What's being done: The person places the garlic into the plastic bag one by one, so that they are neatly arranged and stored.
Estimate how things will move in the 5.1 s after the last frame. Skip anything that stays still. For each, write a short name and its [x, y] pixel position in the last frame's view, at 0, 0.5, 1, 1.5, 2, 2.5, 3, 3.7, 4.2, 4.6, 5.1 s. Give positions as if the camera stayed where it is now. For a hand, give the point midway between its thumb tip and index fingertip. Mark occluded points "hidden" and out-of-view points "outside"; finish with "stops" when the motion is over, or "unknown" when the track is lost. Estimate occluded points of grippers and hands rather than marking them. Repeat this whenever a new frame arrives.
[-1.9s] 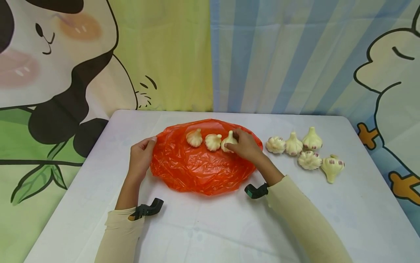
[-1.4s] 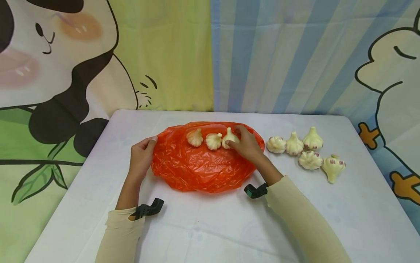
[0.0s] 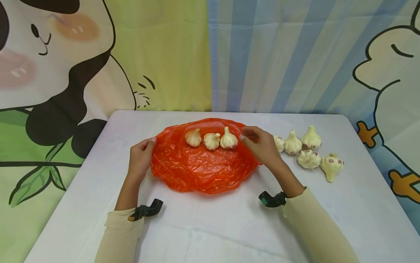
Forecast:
white garlic bulb: [279, 143] [279, 143] [279, 143] [279, 143] [279, 143] [272, 145] [271, 147] [270, 148] [270, 148] [270, 146] [273, 140]
right hand: [240, 134] [258, 129] [270, 130] [271, 132] [272, 135] [269, 140] [266, 144] [266, 142] [266, 142] [267, 139] [271, 133]

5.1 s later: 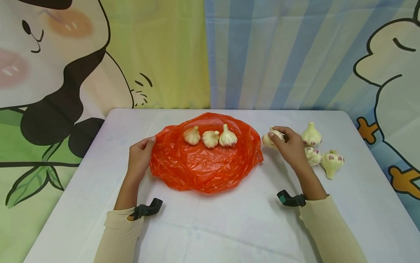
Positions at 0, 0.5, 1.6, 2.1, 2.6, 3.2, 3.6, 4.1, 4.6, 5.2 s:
white garlic bulb: [272, 139] [267, 133] [224, 137] [205, 144] [195, 144] [190, 147] stops
right hand: [270, 131] [265, 126] [222, 132] [202, 139] [192, 141] [187, 147] stops

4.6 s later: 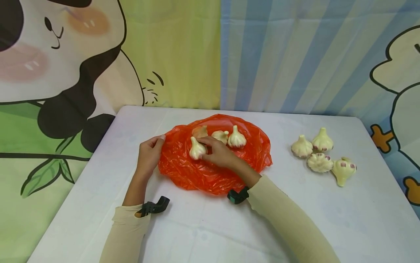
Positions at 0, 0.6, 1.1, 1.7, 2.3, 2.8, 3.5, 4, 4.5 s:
right hand: [196, 147] [196, 147] [199, 144] [210, 139] [237, 141] [275, 139] [299, 138] stops

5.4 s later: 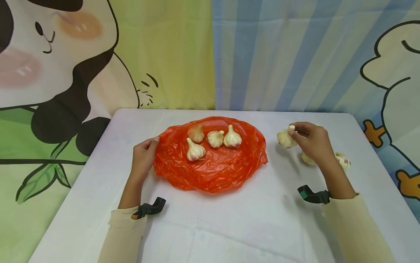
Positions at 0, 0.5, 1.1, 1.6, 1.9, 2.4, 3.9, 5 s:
white garlic bulb: [287, 137] [268, 138] [247, 144] [228, 149] [222, 149] [216, 151] [213, 147] [214, 147]
right hand: [291, 128] [274, 129] [251, 135] [231, 140] [224, 141] [217, 142] [213, 136] [232, 140]

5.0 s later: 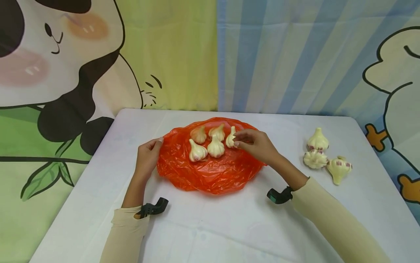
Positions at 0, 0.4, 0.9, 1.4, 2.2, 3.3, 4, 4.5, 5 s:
purple-streaked garlic bulb: [318, 140] [318, 140] [318, 140] [318, 140] [318, 140] [315, 141] [316, 136] [311, 133] [301, 133]
right hand: [234, 141] [242, 147] [258, 143] [292, 130] [325, 123] [319, 130] [322, 125] [317, 121] [305, 122]

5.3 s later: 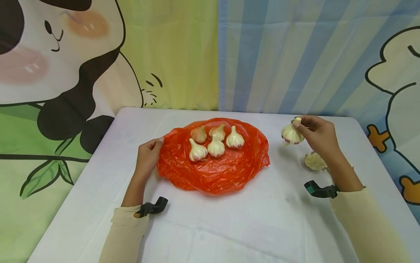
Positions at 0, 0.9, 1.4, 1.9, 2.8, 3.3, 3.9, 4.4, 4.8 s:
purple-streaked garlic bulb: [293, 133] [268, 135] [250, 140] [240, 146] [235, 144] stops
right hand: [295, 122] [267, 124] [248, 131] [235, 137] [230, 137] [230, 137] [235, 132] [247, 133] [262, 140]

